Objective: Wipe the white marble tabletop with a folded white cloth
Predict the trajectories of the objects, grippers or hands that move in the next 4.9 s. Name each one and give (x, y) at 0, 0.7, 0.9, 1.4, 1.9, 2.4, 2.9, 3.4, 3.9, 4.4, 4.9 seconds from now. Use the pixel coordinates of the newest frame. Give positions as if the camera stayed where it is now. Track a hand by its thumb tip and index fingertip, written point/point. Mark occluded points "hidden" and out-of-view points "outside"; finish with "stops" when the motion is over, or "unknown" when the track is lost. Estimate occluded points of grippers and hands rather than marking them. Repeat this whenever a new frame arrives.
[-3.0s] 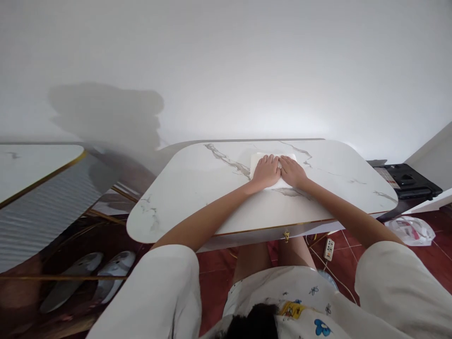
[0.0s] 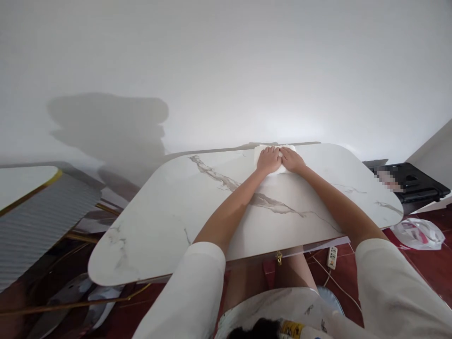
folded white cloth: (275, 159) (277, 178) (277, 189) (286, 212) (295, 191) (283, 171) (273, 158) (281, 153) (289, 162) (295, 176) (297, 197)
left hand: (277, 156)/(279, 151) (280, 175)/(281, 169) (280, 185)/(281, 177) (293, 210)/(289, 192) (301, 188)/(300, 178) (288, 168)/(288, 163) (279, 155)/(279, 151) (286, 150)/(286, 146) (295, 159)/(294, 154) (302, 174)/(300, 167) (306, 194)/(303, 182)
right hand: (282, 155)/(277, 149) (285, 174)/(279, 165) (286, 184)/(280, 173) (297, 207)/(289, 192) (305, 185)/(297, 175) (292, 167)/(283, 160) (282, 153)/(277, 147) (289, 149)/(283, 144) (298, 158)/(291, 151) (305, 172)/(297, 164) (309, 191)/(301, 179)

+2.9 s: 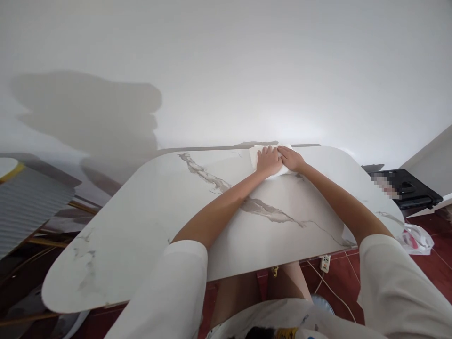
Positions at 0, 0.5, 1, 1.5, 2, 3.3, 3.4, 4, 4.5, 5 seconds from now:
folded white cloth: (271, 160) (280, 155) (288, 165) (295, 180) (297, 203) (299, 177) (296, 173) (283, 157) (288, 154) (295, 164)
left hand: (278, 157)/(278, 153) (285, 151)/(286, 148) (295, 162)/(294, 156) (302, 178)/(300, 171) (307, 201)/(304, 187) (307, 175)/(306, 169) (304, 171)/(303, 166) (290, 154)/(290, 151) (292, 151)/(295, 146) (299, 162)/(302, 156)
right hand: (282, 155)/(276, 148) (288, 151)/(283, 145) (298, 161)/(291, 154) (305, 176)/(297, 168) (309, 198)/(301, 184) (310, 173)/(301, 165) (307, 169)/(298, 161) (293, 153)/(287, 147) (296, 150)/(293, 144) (303, 161)/(299, 153)

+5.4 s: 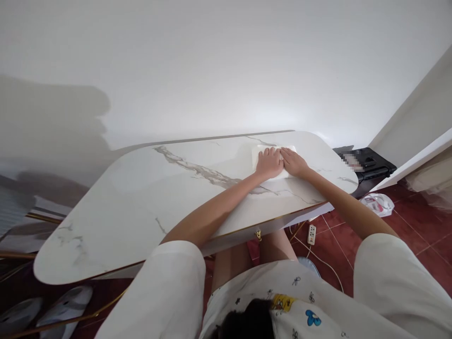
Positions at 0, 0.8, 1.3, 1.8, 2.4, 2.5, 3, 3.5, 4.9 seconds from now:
folded white cloth: (275, 162) (293, 185) (295, 171) (278, 155) (263, 144) (262, 143) (269, 142) (279, 153) (301, 180)
left hand: (280, 159)/(281, 153) (303, 183)/(298, 170) (303, 167)/(300, 160) (283, 151)/(283, 145) (269, 140)/(269, 136) (268, 139)/(268, 135) (276, 138)/(275, 133) (287, 149)/(285, 146) (312, 176)/(306, 166)
right hand: (282, 159)/(277, 151) (302, 181)/(296, 169) (303, 167)/(297, 157) (285, 151)/(281, 143) (272, 141)/(268, 134) (271, 140)/(267, 133) (278, 138)/(272, 133) (289, 148)/(282, 142) (310, 174)/(301, 165)

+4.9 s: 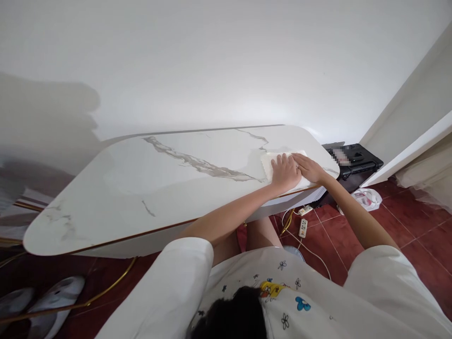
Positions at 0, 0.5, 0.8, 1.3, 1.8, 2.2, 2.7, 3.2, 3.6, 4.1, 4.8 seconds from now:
folded white cloth: (286, 171) (278, 157) (271, 148) (266, 139) (266, 134) (271, 136) (277, 148) (282, 160) (290, 170) (300, 166) (276, 143)
left hand: (295, 166)/(291, 158) (285, 152)/(283, 147) (278, 143)/(277, 141) (273, 135)/(273, 133) (274, 130)/(274, 128) (279, 132)/(279, 130) (285, 145)/(284, 140) (291, 157)/(288, 152) (298, 166)/(294, 158) (310, 161)/(305, 155) (282, 139)/(282, 135)
right hand: (295, 166)/(288, 157) (286, 152)/(280, 145) (280, 144)/(273, 138) (276, 135)/(270, 131) (276, 131)/(271, 126) (281, 132)/(276, 128) (285, 144)/(281, 138) (290, 156)/(284, 149) (298, 165)/(290, 157) (309, 160)/(302, 153) (285, 139)/(279, 134)

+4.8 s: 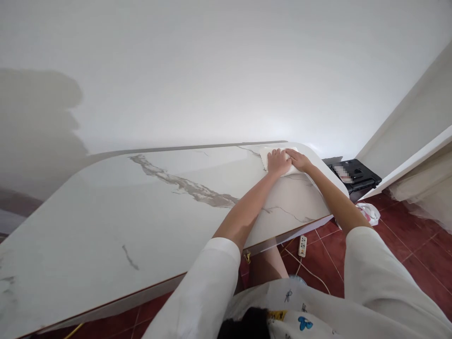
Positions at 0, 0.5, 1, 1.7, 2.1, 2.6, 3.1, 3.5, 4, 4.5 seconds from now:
folded white cloth: (280, 161) (272, 153) (280, 150) (294, 166) (300, 178) (309, 191) (310, 181) (295, 167) (284, 154) (287, 149)
left hand: (288, 158)/(287, 153) (280, 148)/(279, 146) (289, 146)/(287, 144) (304, 163)/(302, 157) (312, 175)/(308, 168) (321, 188)/(314, 178) (323, 178)/(317, 170) (306, 164)/(302, 159) (293, 151)/(291, 148) (297, 147)/(294, 143)
right hand: (289, 157)/(282, 151) (281, 148)/(275, 143) (289, 146)/(284, 141) (304, 161)/(298, 155) (310, 172)/(304, 164) (318, 184)/(310, 174) (320, 176)/(312, 167) (304, 162)/(298, 156) (292, 150)/(286, 145) (296, 146)/(290, 141)

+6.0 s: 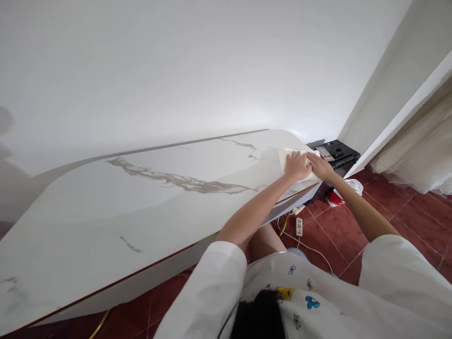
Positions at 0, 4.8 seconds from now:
folded white cloth: (299, 167) (194, 188)

